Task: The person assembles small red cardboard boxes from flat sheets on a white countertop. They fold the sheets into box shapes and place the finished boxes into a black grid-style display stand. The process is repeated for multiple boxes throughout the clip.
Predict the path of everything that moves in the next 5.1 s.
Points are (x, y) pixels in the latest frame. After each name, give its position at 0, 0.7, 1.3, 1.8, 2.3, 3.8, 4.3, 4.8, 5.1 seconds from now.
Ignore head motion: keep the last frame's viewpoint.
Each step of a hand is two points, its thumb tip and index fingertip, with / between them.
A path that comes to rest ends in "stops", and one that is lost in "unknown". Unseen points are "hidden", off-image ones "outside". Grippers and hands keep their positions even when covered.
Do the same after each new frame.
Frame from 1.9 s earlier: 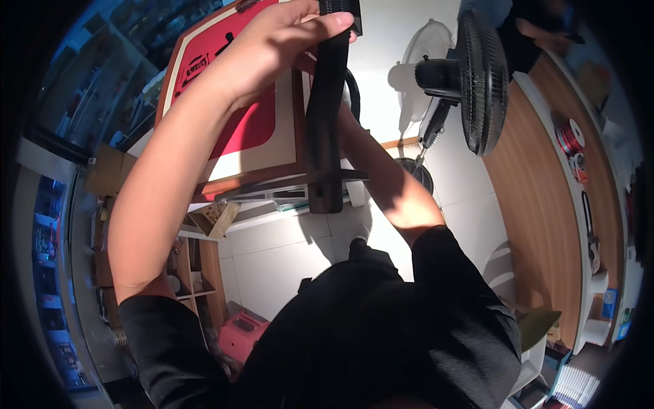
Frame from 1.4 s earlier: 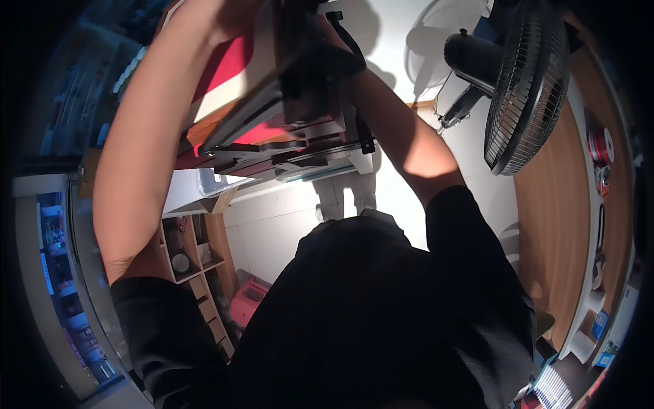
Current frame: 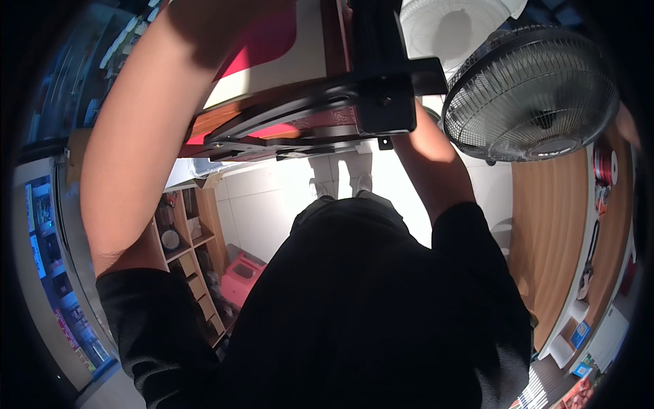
black gift box carrying handle: (378, 41) outside outside stops
red and cream calligraphy lid: (261, 41) (261, 41) (273, 18) (258, 25) (128, 11) (176, 128) (216, 117) (153, 123) (153, 123)
left hand: outside (136, 83)/(127, 58) (167, 76)/(184, 44) (145, 79)/(169, 48) unknown
right hand: outside (393, 58)/(402, 7) (338, 4)/(370, 3) outside unknown

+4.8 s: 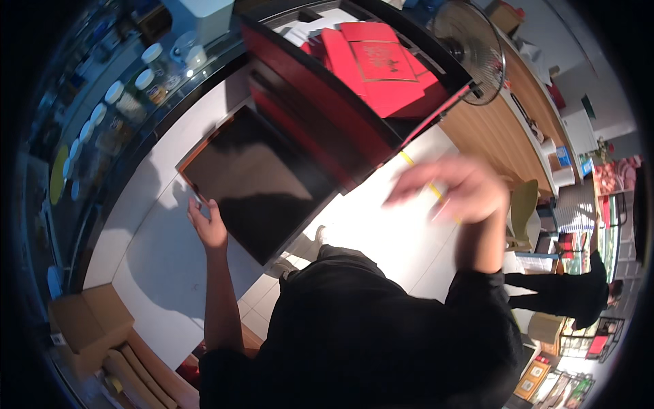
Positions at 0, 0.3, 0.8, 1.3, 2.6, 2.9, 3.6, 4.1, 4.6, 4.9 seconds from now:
red tray with black grid: (358, 77) (358, 77) (368, 66) (368, 60) (241, 202) (247, 188) stops
stack of flat red box sheets: (376, 66) (376, 66) (380, 66) (385, 58) (244, 214) (259, 200) (258, 176) stops
stack of flat red sheets with white flaps: hidden hidden hidden hidden (201, 184) (212, 172) (218, 172) stops
left hand: (216, 201)/(196, 196) (318, 107)/(289, 106) (354, 92)/(306, 99) (385, 85)/(314, 78) (217, 249)/(222, 234) (228, 228)/(219, 209) (218, 223)/(209, 217) (334, 94)/(296, 92) (319, 108)/(292, 104) (317, 109)/(302, 105)
right hand: (430, 202)/(392, 171) (440, 43)/(435, 36) (434, 59)/(420, 47) (441, 48)/(425, 32) (306, 169)/(291, 150) (316, 160)/(312, 148) (469, 80)/(491, 66) (413, 65)/(415, 59) (412, 75)/(407, 76) (413, 74)/(407, 75)

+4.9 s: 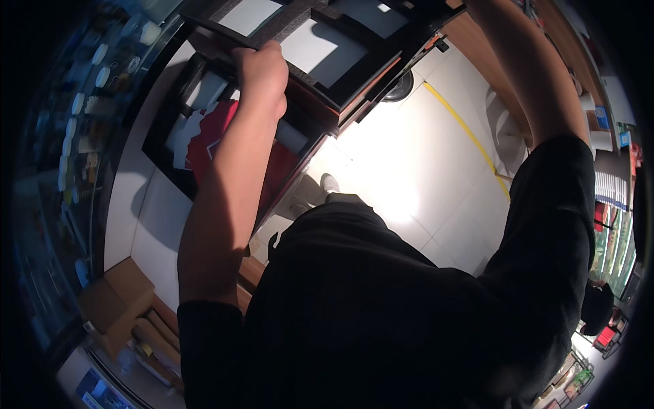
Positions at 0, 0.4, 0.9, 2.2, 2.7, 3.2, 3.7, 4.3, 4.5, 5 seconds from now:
stack of flat red box sheets: (213, 138) (213, 138) (234, 162) (148, 268) (170, 283) (166, 288) stops
stack of flat red sheets with white flaps: (189, 138) (189, 138) (189, 138) (210, 162) (204, 139) (140, 246) (162, 262) (168, 259) (152, 276) (152, 276)
small red folding box with gold lettering: hidden hidden hidden (248, 139) (262, 106) (182, 218) (193, 236) (202, 224) (189, 237) (156, 287)
left hand: (274, 47)/(260, 46) (286, 42)/(256, 43) (212, 164)/(198, 155) (147, 291)/(145, 278) (167, 302)/(164, 293) (166, 289)/(164, 286) (167, 254)/(172, 245) (174, 251)/(170, 247) (172, 261)/(163, 255) (167, 313)/(137, 286)
right hand: outside outside (264, 150)/(263, 113) (251, 128)/(260, 111) (267, 87)/(263, 85) (181, 213)/(180, 210) (197, 223)/(200, 217) (200, 212)/(203, 209) (188, 225)/(189, 224) (142, 264)/(137, 247)

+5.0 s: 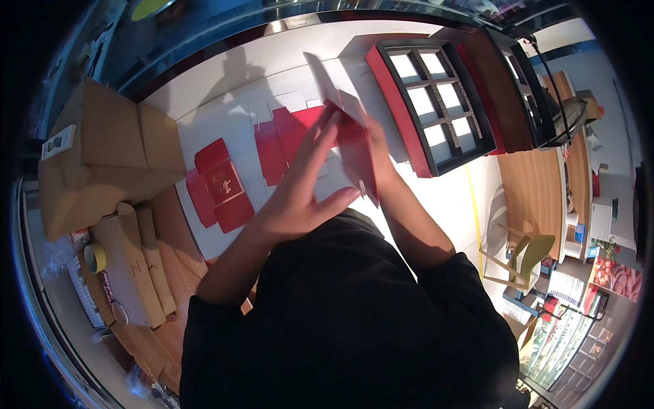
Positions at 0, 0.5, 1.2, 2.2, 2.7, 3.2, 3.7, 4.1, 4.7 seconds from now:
small red folding box with gold lettering: (355, 148) (349, 150) (341, 93) (341, 99) (327, 94) (377, 121) (383, 162) (359, 159) (354, 145)
left hand: (351, 191)/(336, 123) (356, 155)/(346, 100) (282, 69)/(290, 52) (292, 112)/(293, 95) (304, 131)/(294, 103) (377, 191)/(364, 120) (387, 178)/(380, 102) (374, 155)/(360, 129) (324, 136)/(317, 101)
right hand: (349, 111)/(337, 91) (355, 132)/(329, 109) (389, 84)/(384, 64) (389, 85)/(395, 63) (335, 145)/(395, 74) (385, 171)/(354, 93) (434, 166)/(350, 118) (395, 165)/(341, 120) (400, 154)/(348, 118)

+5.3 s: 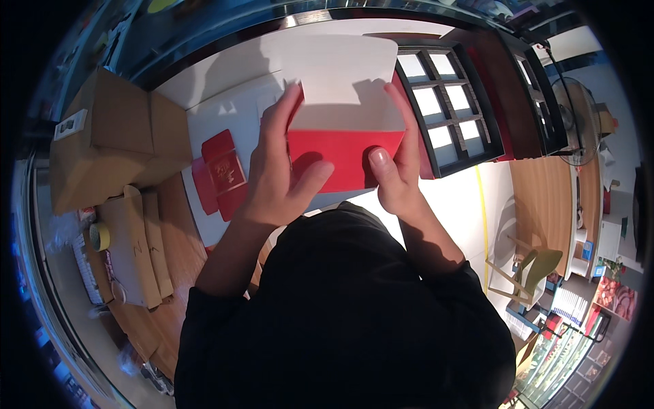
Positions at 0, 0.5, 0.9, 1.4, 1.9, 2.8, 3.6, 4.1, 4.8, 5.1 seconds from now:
small red folding box with gold lettering: (342, 138) (333, 147) (325, 152) (316, 147) (312, 152) (330, 121) (306, 128) (301, 129) (302, 114) (275, 96)
left hand: (330, 157)/(294, 89) (314, 149)/(305, 131) (306, 159)/(296, 139) (296, 156)/(286, 134) (298, 161)/(285, 119) (341, 170)/(278, 96) (329, 163)/(280, 89) (329, 158)/(272, 93) (323, 139)/(282, 77) (217, 101)/(263, 79)
right hand: (367, 151)/(385, 88) (353, 158)/(359, 127) (341, 168)/(350, 142) (357, 147)/(375, 58) (339, 175)/(326, 137) (343, 129)/(348, 97) (315, 133)/(313, 87) (306, 141)/(301, 89) (327, 141)/(320, 93) (327, 164)/(367, 83)

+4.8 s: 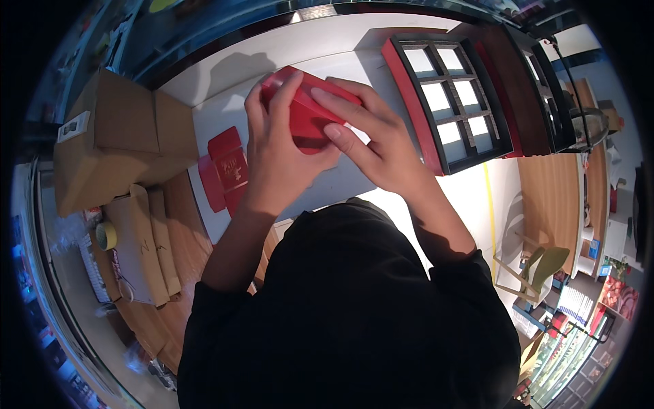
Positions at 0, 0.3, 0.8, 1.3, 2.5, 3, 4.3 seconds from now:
small red folding box with gold lettering: (309, 110) (280, 92) (331, 120) (337, 140) (325, 147) (336, 151) (326, 124)
left hand: (331, 135)/(288, 73) (221, 99)/(268, 75) (313, 123)/(282, 77) (316, 142)/(313, 116) (318, 157)/(312, 113) (329, 143)/(318, 108) (340, 161)/(302, 85)
right hand: (335, 138)/(327, 88) (336, 161)/(375, 78) (349, 142)/(373, 71) (364, 150)/(372, 103) (350, 165)/(339, 122) (354, 151)/(350, 118) (338, 132)/(340, 85)

